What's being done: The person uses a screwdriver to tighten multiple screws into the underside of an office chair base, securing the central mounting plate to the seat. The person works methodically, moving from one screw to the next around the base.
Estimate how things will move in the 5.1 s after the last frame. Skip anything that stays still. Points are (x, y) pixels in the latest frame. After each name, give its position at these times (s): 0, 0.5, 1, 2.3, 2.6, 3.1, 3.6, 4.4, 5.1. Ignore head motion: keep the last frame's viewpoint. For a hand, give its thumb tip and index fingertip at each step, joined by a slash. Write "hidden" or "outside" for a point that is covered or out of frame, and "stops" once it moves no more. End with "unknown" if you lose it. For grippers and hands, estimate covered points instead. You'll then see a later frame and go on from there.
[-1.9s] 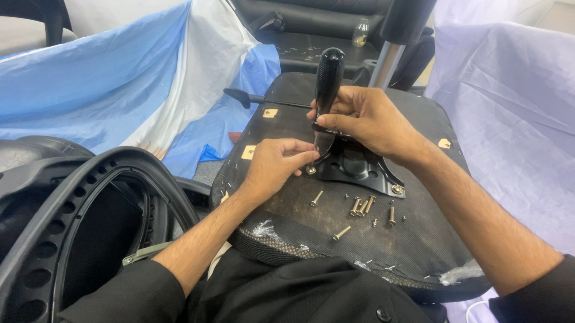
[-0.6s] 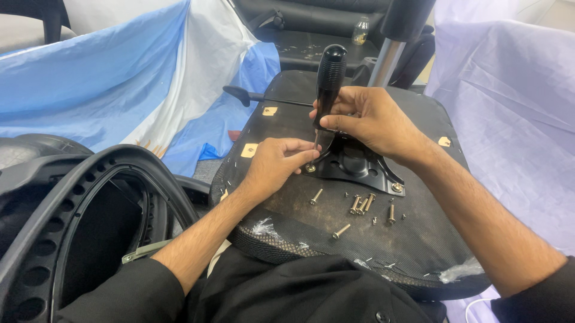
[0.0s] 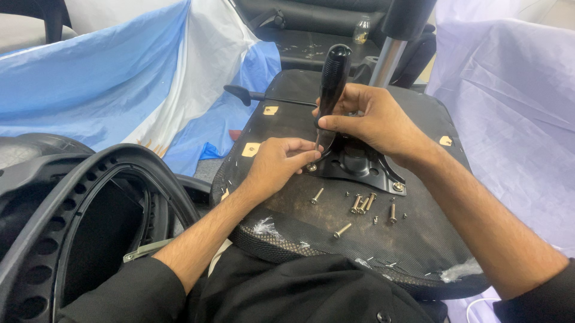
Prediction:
right hand: (326, 122)/(323, 107) (327, 125)/(324, 116) (322, 125)/(322, 114) (320, 128)/(325, 118) (318, 128)/(324, 116) (320, 127)/(330, 121) (320, 132)/(319, 118) (318, 130)/(318, 116) (323, 126)/(332, 118)

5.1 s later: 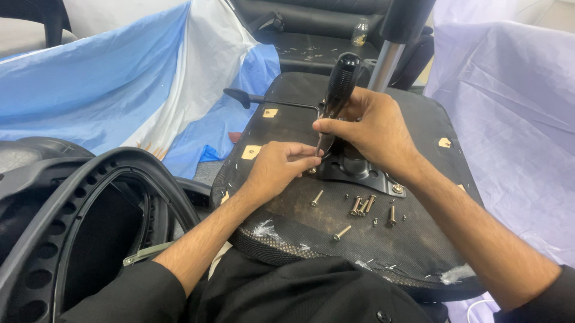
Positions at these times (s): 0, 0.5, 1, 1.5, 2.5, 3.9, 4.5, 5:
black-handled screwdriver: (336, 97) (422, 99) (461, 117) (461, 122) (459, 123) (463, 125) stops
left hand: (317, 161)/(319, 152) (320, 163)/(325, 153) (405, 177)/(406, 171) (407, 180)/(407, 178) (393, 186)/(407, 178) (409, 183)/(406, 180) stops
right hand: (322, 127)/(331, 119) (402, 124)/(403, 111) (443, 134)/(446, 122) (449, 139)/(440, 119) (429, 149)/(442, 142) (431, 149)/(445, 136) (451, 152)/(440, 130) (442, 150)/(446, 143)

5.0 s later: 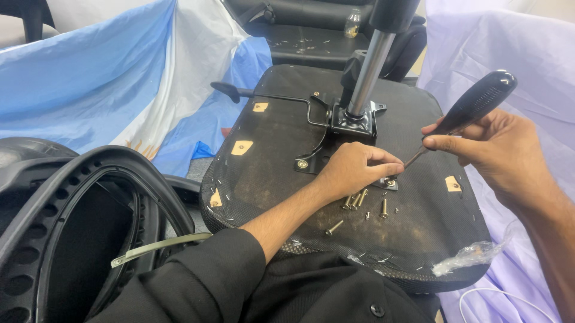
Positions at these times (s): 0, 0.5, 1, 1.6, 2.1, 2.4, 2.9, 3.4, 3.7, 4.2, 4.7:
left hand: (402, 171)/(399, 168) (404, 176)/(399, 173) (400, 162)/(392, 175) (387, 174)/(401, 165) (403, 172)/(399, 172) stops
right hand: (434, 140)/(438, 132) (425, 143)/(427, 129) (438, 145)/(429, 130) (429, 141)/(440, 132) (443, 133)/(432, 111) (437, 139)/(426, 123) (426, 136)/(437, 126) (449, 139)/(438, 117) (443, 138)/(434, 124) (431, 141)/(445, 130) (438, 144)/(427, 130)

